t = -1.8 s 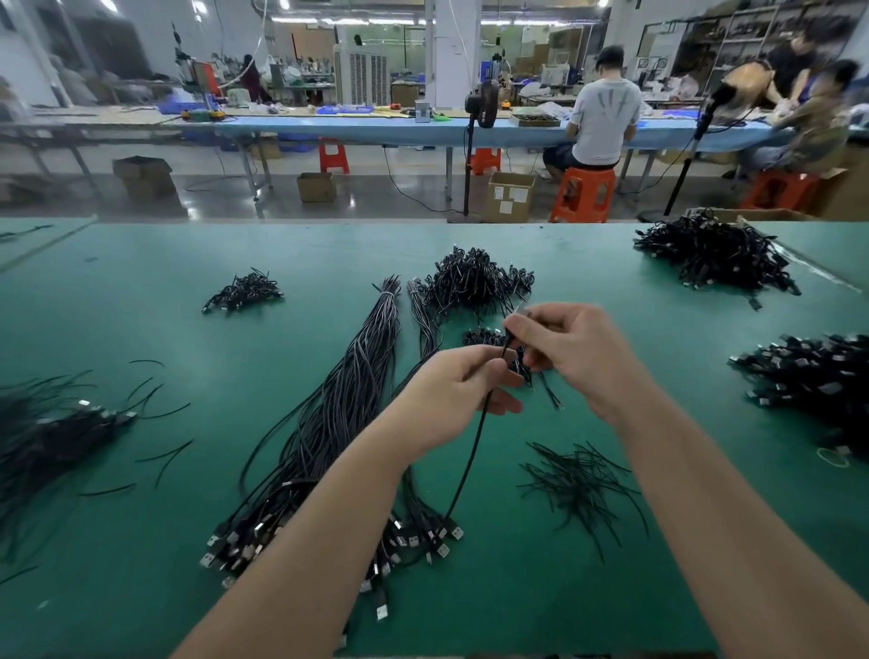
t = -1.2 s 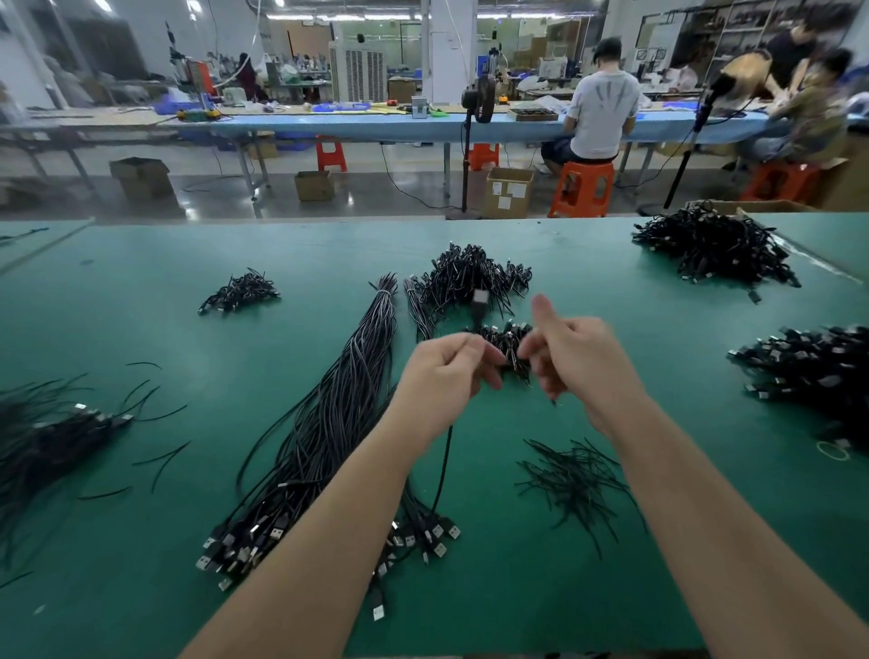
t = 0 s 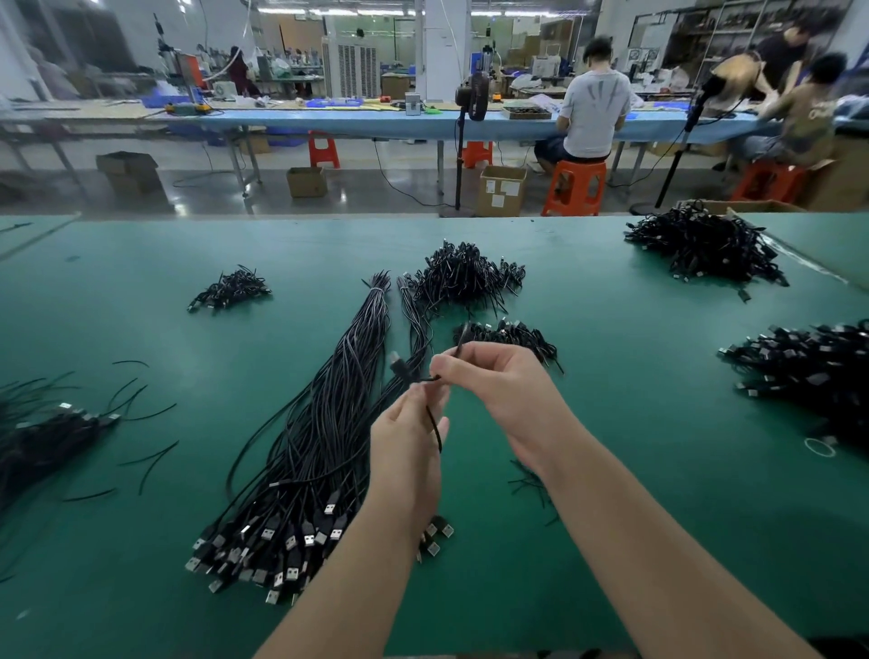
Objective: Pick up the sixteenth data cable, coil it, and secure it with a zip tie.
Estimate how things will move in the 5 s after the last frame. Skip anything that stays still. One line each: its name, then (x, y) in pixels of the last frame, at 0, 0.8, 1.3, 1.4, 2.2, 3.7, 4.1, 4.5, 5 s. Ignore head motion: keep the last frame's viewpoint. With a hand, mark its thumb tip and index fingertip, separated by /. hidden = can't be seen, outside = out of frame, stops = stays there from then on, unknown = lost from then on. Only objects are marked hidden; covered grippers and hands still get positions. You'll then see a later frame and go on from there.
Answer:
black USB data cable: (432, 408) (414, 405) (418, 395) (426, 411) (447, 430) (408, 396) (410, 378) (433, 398) (453, 429)
left hand: (422, 390)/(447, 379) (370, 365)/(398, 348) (410, 356)/(441, 342) (429, 377)/(463, 363) (448, 401)/(471, 412) (405, 356)/(434, 347) (394, 332)/(426, 320) (442, 363)/(479, 364) (456, 423)/(481, 434)
right hand: (435, 363)/(436, 380) (444, 409)/(425, 410) (434, 424)/(437, 436) (440, 412)/(438, 423) (458, 347)/(442, 363) (468, 394)/(430, 440) (437, 414)/(446, 447) (453, 414)/(469, 440) (470, 406)/(477, 435)

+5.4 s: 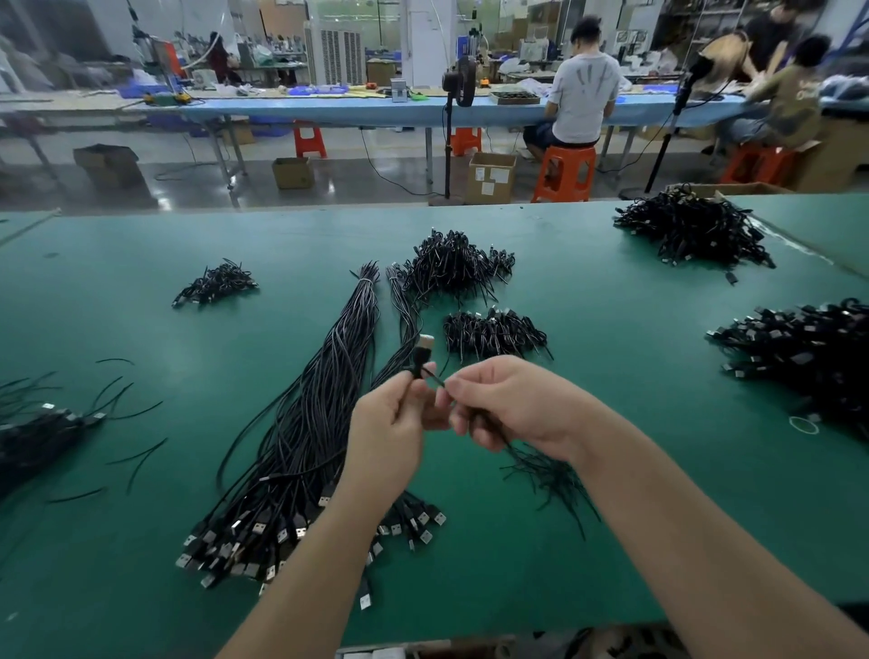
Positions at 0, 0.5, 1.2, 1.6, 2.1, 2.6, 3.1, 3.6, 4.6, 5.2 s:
black USB data cable: (425, 378) (408, 391) (443, 407) (451, 411) (424, 412) (421, 420) (416, 447) (411, 448) (462, 443) (449, 432)
thin black twist tie: hidden hidden hidden hidden hidden hidden hidden hidden (396, 412) (463, 432)
left hand: (418, 386)/(442, 386) (399, 352)/(423, 347) (441, 384)/(466, 395) (444, 383)/(425, 388) (447, 410)/(438, 421) (441, 416)/(433, 430) (501, 409)/(508, 411) (522, 423)/(522, 421) (384, 416)/(390, 409) (438, 441)/(450, 446)
right hand: (445, 382)/(439, 410) (425, 440)/(422, 466) (433, 430)/(428, 408) (447, 429)/(440, 441) (438, 429)/(423, 445) (430, 444)/(431, 452) (460, 486)/(456, 495) (449, 492)/(454, 496) (464, 454)/(455, 467) (451, 443)/(454, 469)

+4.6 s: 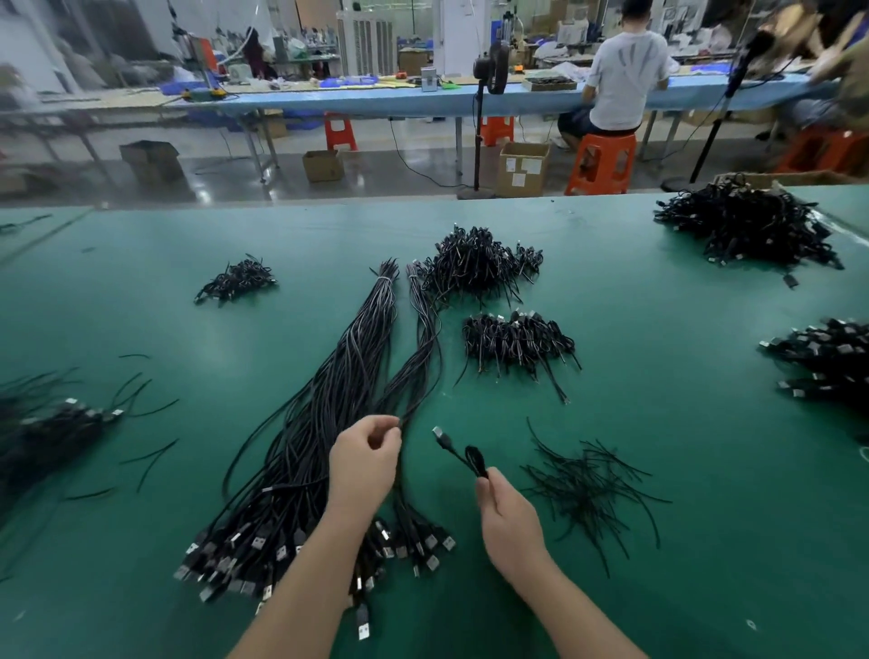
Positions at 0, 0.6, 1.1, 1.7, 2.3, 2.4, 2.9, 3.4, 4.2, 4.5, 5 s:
black USB data cable: (475, 462) (460, 452) (458, 458) (447, 462) (449, 462) (449, 459) (453, 472) (440, 492) (431, 480) (430, 477) (437, 468)
thin black twist tie: (405, 425) (475, 454) (474, 457) (464, 454) (460, 450) (462, 447) (458, 453) (437, 476) hidden hidden hidden
left hand: (392, 429)/(399, 421) (447, 462)/(460, 469) (442, 463)/(446, 469) (430, 464)/(438, 473) (424, 464)/(429, 466) (418, 475)/(432, 459) (441, 492)/(448, 447) (434, 486)/(433, 491) (429, 458)/(431, 463) (428, 458)/(430, 458) (433, 464)/(433, 474)
right hand: (476, 474)/(468, 487) (461, 465)/(463, 495) (455, 470)/(463, 496) (440, 475)/(452, 501) (439, 473)/(455, 496) (437, 471)/(449, 495) (442, 476)/(437, 494) (433, 505)/(447, 517) (432, 482)/(440, 485) (457, 492)/(450, 495) (434, 469)/(436, 485)

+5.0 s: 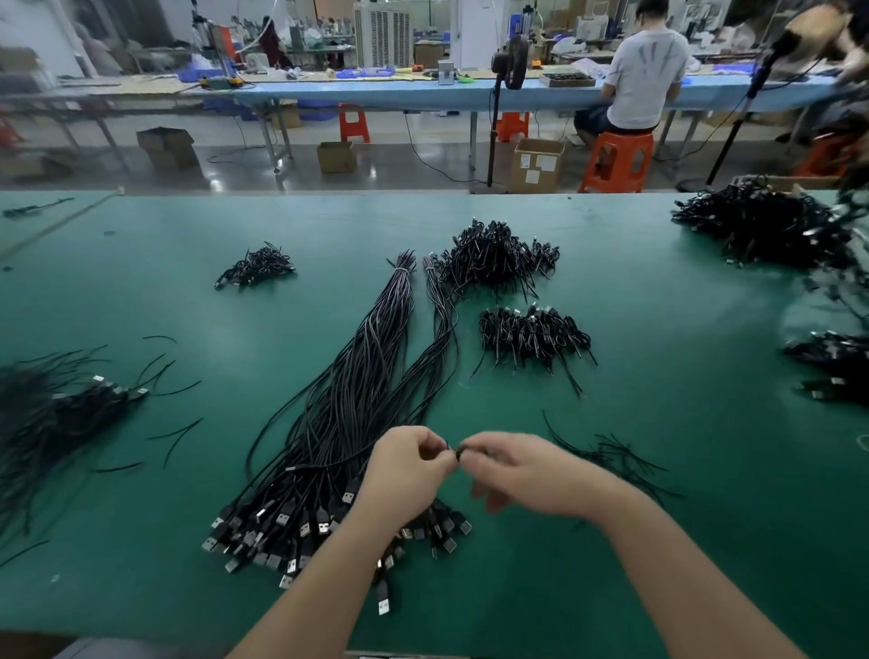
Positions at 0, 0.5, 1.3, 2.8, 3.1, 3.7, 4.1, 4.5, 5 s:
black USB data cable: (459, 454) (467, 436) (467, 451) (457, 440) (468, 444) (472, 433) (467, 445) (459, 431) (487, 459)
left hand: (454, 450)/(454, 459) (457, 445)/(465, 452) (453, 453)/(454, 460) (448, 449)/(453, 459) (446, 441)/(455, 449) (453, 438)/(457, 449) (447, 435)/(450, 446) (445, 431)/(447, 443) (446, 441)/(459, 447)
right hand: (458, 453)/(457, 469) (463, 449)/(457, 435) (461, 455)/(462, 464) (456, 456)/(444, 437) (461, 438)/(465, 434) (464, 449)/(454, 435) (462, 433)/(460, 427) (468, 449)/(456, 411) (464, 437)/(469, 439)

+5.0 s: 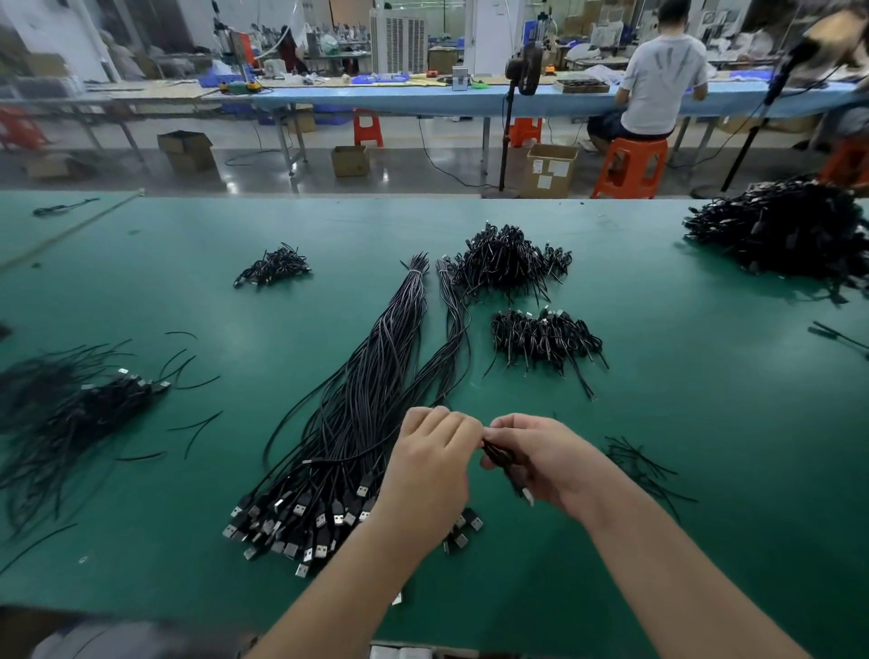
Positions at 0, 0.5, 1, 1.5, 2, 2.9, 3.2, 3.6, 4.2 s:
black USB data cable: (500, 455) (479, 432) (486, 431) (485, 437) (475, 439) (479, 436) (459, 425) (478, 373) hidden
thin black twist tie: (468, 433) (473, 436) (474, 435) (476, 433) (475, 432) (475, 430) (455, 421) (476, 369) hidden
left hand: (460, 437)/(472, 442) (466, 440)/(469, 450) (460, 426)/(463, 437) (463, 429)/(466, 440) (459, 429)/(463, 438) (466, 424)/(470, 434) (450, 412)/(451, 423) (473, 365)/(470, 374) (531, 327)/(523, 335)
right hand: (477, 433)/(482, 436) (476, 433)/(474, 428) (485, 420)/(470, 419) (479, 427)/(476, 424) (480, 450)/(468, 433) (484, 420)/(483, 463) (488, 448)/(489, 424) (485, 480)/(481, 455) (483, 467)/(478, 448)

